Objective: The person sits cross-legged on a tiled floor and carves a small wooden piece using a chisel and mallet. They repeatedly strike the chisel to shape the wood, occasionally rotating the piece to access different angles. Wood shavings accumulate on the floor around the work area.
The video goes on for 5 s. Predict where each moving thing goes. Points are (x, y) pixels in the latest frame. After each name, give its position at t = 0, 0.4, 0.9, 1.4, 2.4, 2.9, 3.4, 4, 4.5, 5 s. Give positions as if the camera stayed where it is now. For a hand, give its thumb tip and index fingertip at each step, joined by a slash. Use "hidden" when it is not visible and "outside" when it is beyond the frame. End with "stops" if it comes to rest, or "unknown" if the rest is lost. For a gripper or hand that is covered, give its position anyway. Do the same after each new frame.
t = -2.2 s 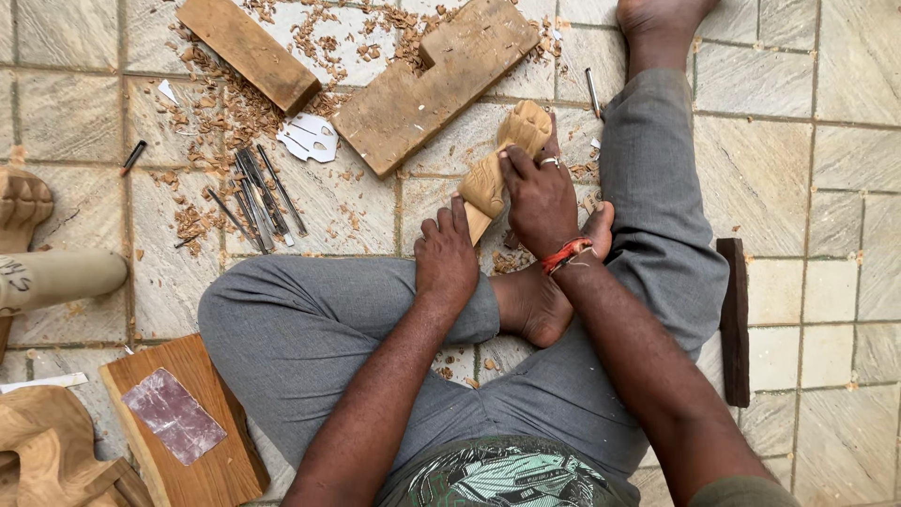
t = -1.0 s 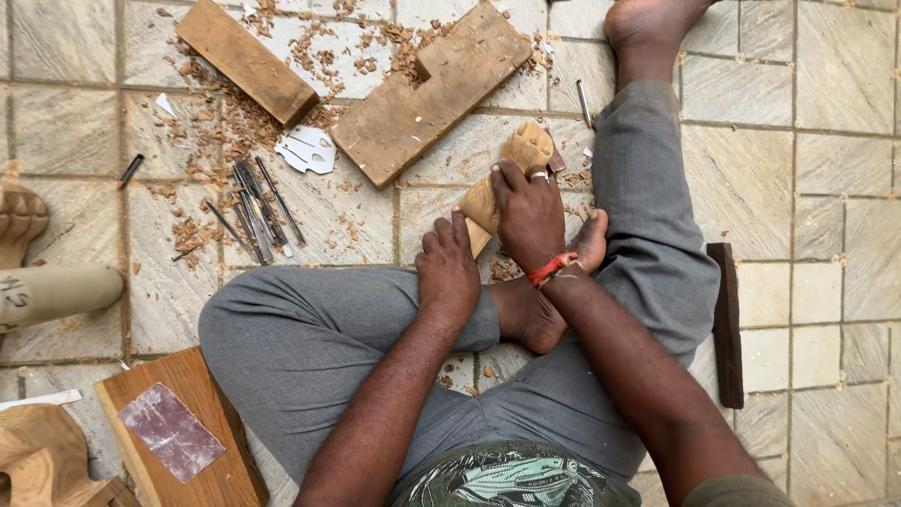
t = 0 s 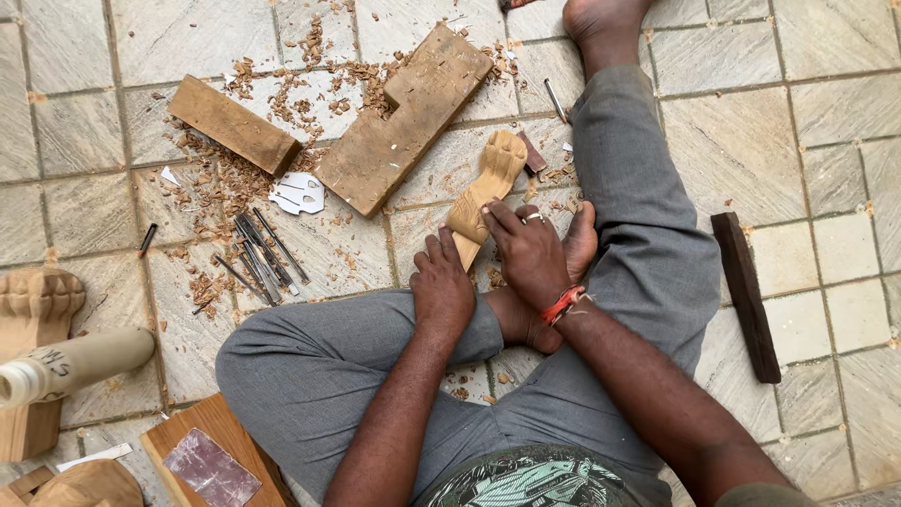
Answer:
carved wooden lion-paw leg: (481, 197) (473, 187) (474, 190) (482, 199) (454, 234) (388, 182) (385, 141) (385, 176) (377, 166) (386, 170)
folded maroon sandpaper piece: hidden hidden hidden (522, 189) (578, 206) (574, 204) (560, 207) (503, 218) (464, 196) (465, 201)
large notched wooden block: (405, 120) (405, 120) (405, 120) (405, 120) (405, 120) (405, 120) (405, 120) (432, 126) (417, 134) (417, 134)
left hand: (454, 271)/(433, 225) (457, 276)/(434, 228) (456, 274)/(435, 227) (461, 278)/(439, 231) (460, 264)/(444, 203) (403, 186)/(424, 164) (350, 140)/(335, 100) (408, 182)/(342, 188) (387, 142)/(365, 130) (388, 141)/(369, 132)
right hand: (507, 230)/(484, 202) (504, 227)/(490, 194) (489, 214)/(482, 189) (496, 215)/(476, 189) (575, 190)/(563, 175) (570, 198)/(561, 180) (556, 201)/(546, 182) (500, 218)/(500, 200) (465, 202)/(468, 187) (458, 197)/(463, 185)

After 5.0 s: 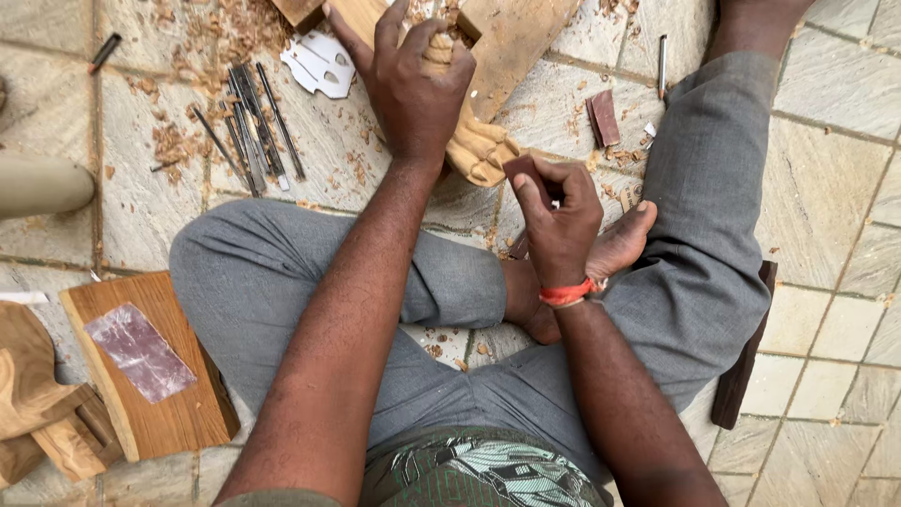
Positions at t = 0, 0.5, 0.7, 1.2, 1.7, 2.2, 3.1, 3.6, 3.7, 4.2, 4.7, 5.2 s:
folded maroon sandpaper piece: (522, 173) (516, 167) (494, 166) (491, 173) (487, 167) (500, 187) (472, 172) (494, 186) (486, 177) (491, 182) (485, 181) (514, 179)
left hand: (452, 41)/(433, 16) (450, 44)/(432, 19) (448, 44)/(425, 17) (451, 42)/(423, 16) (457, 49)/(431, 21) (453, 49)/(428, 17) (460, 47)/(429, 29) (457, 49)/(429, 30) (458, 48)/(430, 30) (458, 51)/(426, 31) (464, 54)/(446, 28) (466, 55)/(452, 31)
right hand: (516, 164)/(530, 151) (514, 182)/(529, 165) (494, 166)/(508, 158) (484, 177)/(496, 172) (493, 177)/(501, 170) (497, 192)/(506, 183) (482, 186)/(491, 185) (488, 181)/(499, 181) (482, 186)/(489, 184) (487, 188)/(501, 188) (493, 193)/(508, 184) (510, 190)/(528, 185)

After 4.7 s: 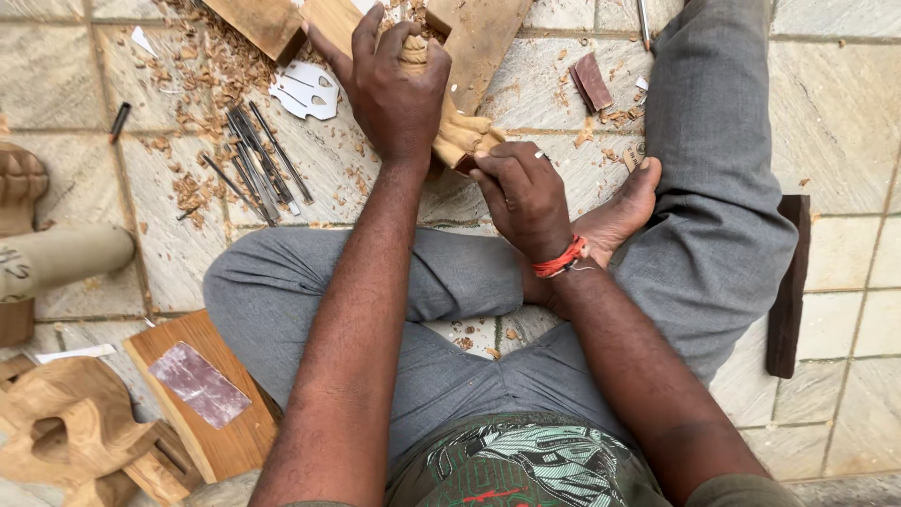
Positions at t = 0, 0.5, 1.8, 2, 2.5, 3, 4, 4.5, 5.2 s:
folded maroon sandpaper piece: (469, 165) (498, 157) (513, 167) (482, 141) (493, 146) (531, 137) (520, 139) (505, 137) (505, 138)
right hand: (480, 175)/(491, 164) (496, 169)/(513, 161) (509, 171)/(520, 172) (497, 153)/(507, 147) (500, 153)/(514, 139) (519, 141)/(533, 125) (516, 143)/(523, 121) (504, 148)/(512, 146) (513, 135)/(517, 123)

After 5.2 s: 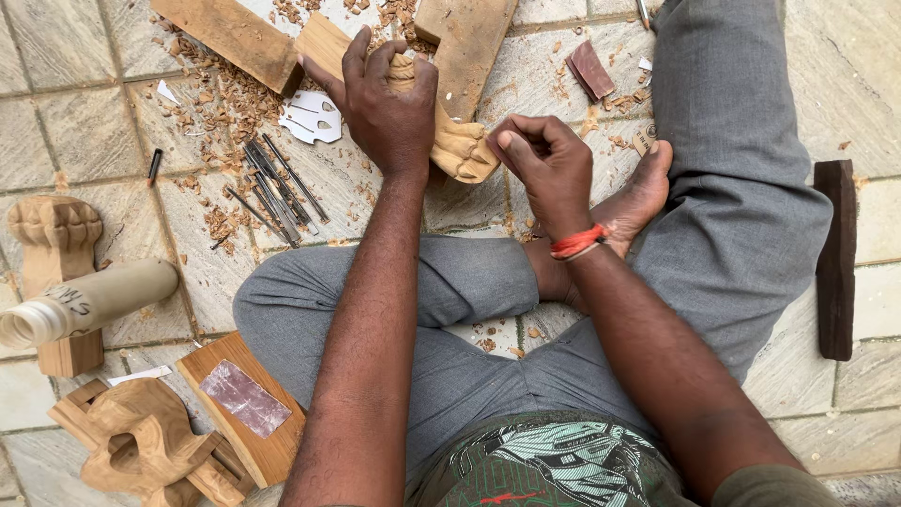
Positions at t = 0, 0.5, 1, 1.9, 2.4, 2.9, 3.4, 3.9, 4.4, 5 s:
carved wooden lion-paw leg: (400, 99) (396, 95) (399, 94) (397, 100) (399, 96) (403, 96) (409, 95) (414, 140) (477, 248) (491, 221)
folded maroon sandpaper piece: (501, 139) (496, 130) (509, 144) (491, 138) (477, 124) (467, 146) (517, 153) (573, 145) (529, 180) hidden
left hand: (415, 61)/(394, 43) (415, 62)/(393, 45) (414, 60)/(394, 44) (416, 61)/(394, 46) (419, 59)/(397, 43) (422, 59)/(399, 44) (421, 51)/(383, 26) (377, 109)/(319, 70) (454, 277)/(441, 268) (470, 256)/(466, 249)
right hand: (509, 136)/(513, 123) (501, 136)/(513, 103) (505, 135)/(507, 131) (482, 150)/(496, 127) (480, 153)/(476, 123) (465, 152)/(460, 133) (527, 168)/(521, 147) (575, 171)/(573, 135) (530, 203)/(530, 166) (529, 185)/(524, 147)

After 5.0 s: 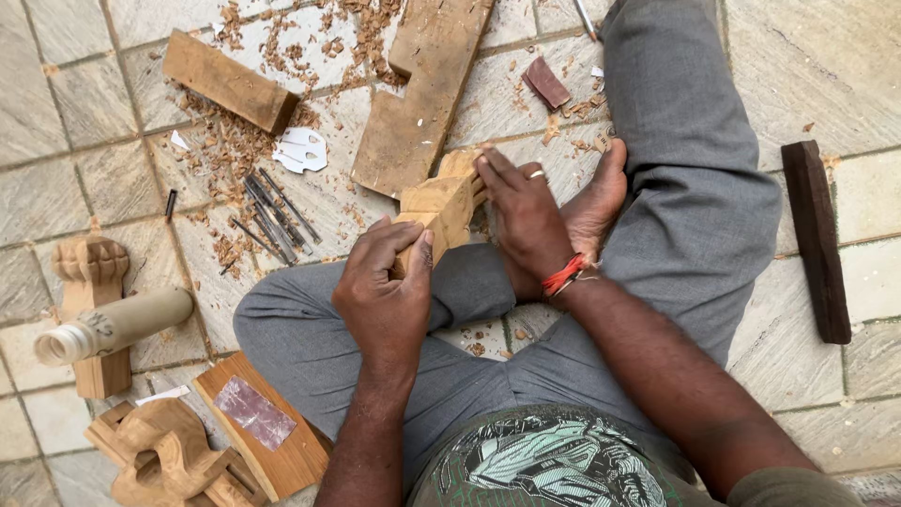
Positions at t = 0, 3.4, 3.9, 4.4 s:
right hand: (495, 190)/(487, 157) (473, 256)/(435, 226) (470, 251)/(436, 223) (458, 254)/(434, 228)

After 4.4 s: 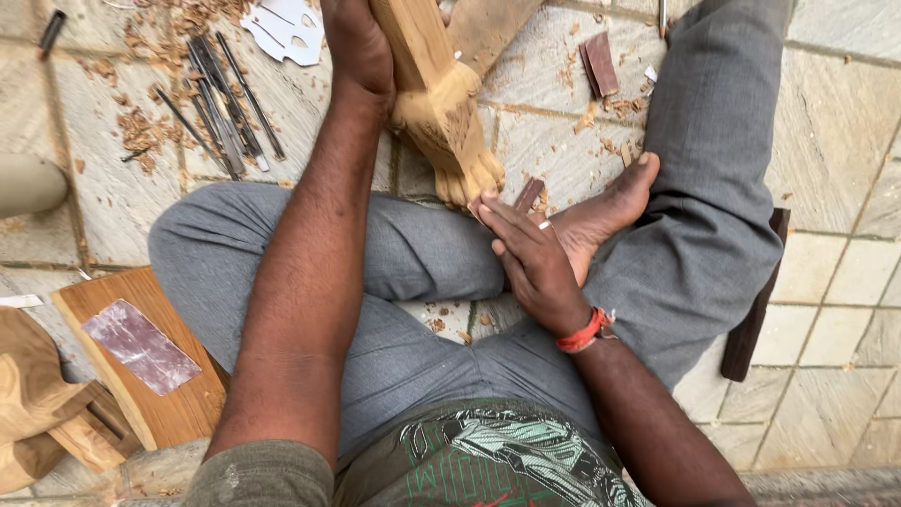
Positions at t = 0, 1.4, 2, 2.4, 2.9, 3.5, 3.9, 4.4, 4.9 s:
carved wooden lion-paw leg: hidden (428, 93) (430, 84) (422, 87) (430, 88) (450, 69) (450, 71) (457, 57) (454, 68)
folded maroon sandpaper piece: (476, 208) (468, 177) (470, 169) (571, 153) (566, 156) (529, 204) (437, 194) (385, 172) (443, 188)
right hand: (487, 231)/(474, 194) (495, 227)/(477, 186) (493, 222)/(478, 180) (585, 174)/(579, 144) (573, 177)/(575, 144) (525, 209)/(534, 187) (439, 201)/(450, 188) (388, 174)/(390, 178) (436, 191)/(436, 186)

